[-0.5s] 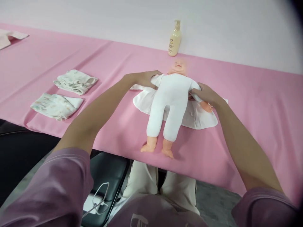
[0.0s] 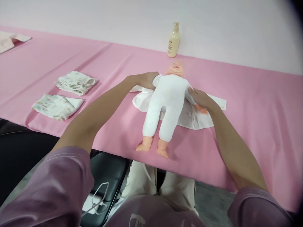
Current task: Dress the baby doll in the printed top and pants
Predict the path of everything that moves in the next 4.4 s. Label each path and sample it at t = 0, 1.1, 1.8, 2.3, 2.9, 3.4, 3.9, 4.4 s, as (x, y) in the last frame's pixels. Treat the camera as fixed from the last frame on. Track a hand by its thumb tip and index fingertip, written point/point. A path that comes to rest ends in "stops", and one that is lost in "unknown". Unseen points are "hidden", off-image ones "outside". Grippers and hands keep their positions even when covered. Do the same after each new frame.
baby doll: (169, 94) (166, 94) (164, 88) (164, 89) (163, 89) (161, 89) (163, 88) (164, 90)
white baby top with printed cuffs: (193, 116) (192, 115) (194, 113) (194, 114) (195, 112) (196, 112) stops
left hand: (159, 93)/(162, 81) (143, 99)/(142, 92) (187, 100)/(194, 86) (191, 90)/(204, 84) (204, 94)/(198, 89) (193, 95)/(193, 91) (196, 94)/(197, 85) (199, 93)/(198, 84)
right hand: (187, 87)/(187, 95) (186, 89)/(189, 94) (198, 87)/(198, 89) (187, 103)/(196, 100) (200, 98)/(204, 100) (200, 97)/(214, 99) (203, 98)/(209, 101) (202, 97)/(209, 100)

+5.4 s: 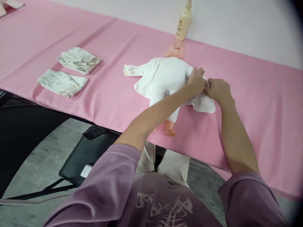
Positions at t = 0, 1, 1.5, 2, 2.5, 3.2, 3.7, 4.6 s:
white baby top with printed cuffs: (201, 102) (200, 101) (199, 99) (199, 98) (197, 95) (197, 92) stops
left hand: (202, 85)/(201, 84) (203, 82)/(203, 80) (212, 80)/(207, 68) (212, 79)/(209, 73) (203, 61)/(202, 64) (145, 74)/(140, 73) (143, 82)/(133, 79) (142, 87)/(135, 77)
right hand: (203, 84)/(210, 88) (203, 87)/(211, 89) (203, 84)/(212, 87) (203, 82)/(206, 84) (199, 90)/(208, 89) (209, 87)/(214, 86) (202, 104)/(205, 96) (208, 105)/(214, 94)

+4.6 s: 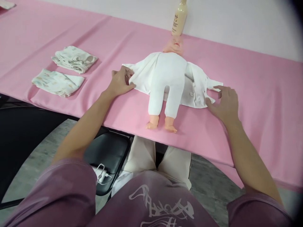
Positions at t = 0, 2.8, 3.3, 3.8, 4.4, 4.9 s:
white baby top with printed cuffs: (196, 86) (197, 87) (197, 87) (197, 83) (197, 79) (195, 80)
left hand: (140, 84)/(132, 75) (134, 71)/(132, 68) (127, 67)/(124, 70) unknown
right hand: (207, 100)/(212, 89) (209, 86)/(209, 83) (221, 86)/(219, 81) unknown

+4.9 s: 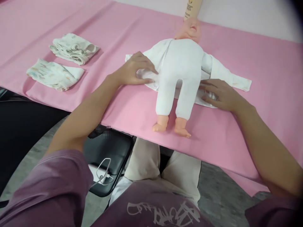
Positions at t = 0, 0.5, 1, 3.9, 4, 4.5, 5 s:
white baby top with printed cuffs: (216, 72) (217, 84) (217, 83) (217, 84) (217, 85) (218, 81) (219, 80)
left hand: (154, 83)/(155, 75) (158, 55)/(159, 48) (171, 72)/(169, 68) (148, 74)/(141, 69) (151, 77)/(143, 70) (161, 96)/(158, 92) (162, 99)/(155, 94)
right hand: (203, 97)/(195, 88) (211, 64)/(216, 55) (198, 51)/(208, 57) (234, 99)/(242, 93) (228, 101)/(229, 94) (205, 110)/(202, 105) (205, 109)/(203, 106)

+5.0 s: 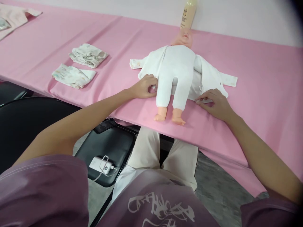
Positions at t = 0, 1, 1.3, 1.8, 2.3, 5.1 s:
left hand: (160, 95)/(155, 91) (159, 97)/(160, 98) (160, 97)/(163, 97) (159, 96)/(163, 97) (159, 95)/(163, 95) (134, 67)/(129, 64)
right hand: (197, 103)/(196, 101) (195, 110)/(186, 105) (195, 109)/(188, 105) (196, 95)/(192, 87) (196, 99)/(189, 87) unknown

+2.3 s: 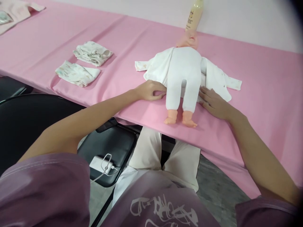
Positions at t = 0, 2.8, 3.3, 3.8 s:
left hand: (164, 95)/(168, 96) (139, 66)/(133, 64) (141, 64)/(136, 68) (137, 63)/(133, 61)

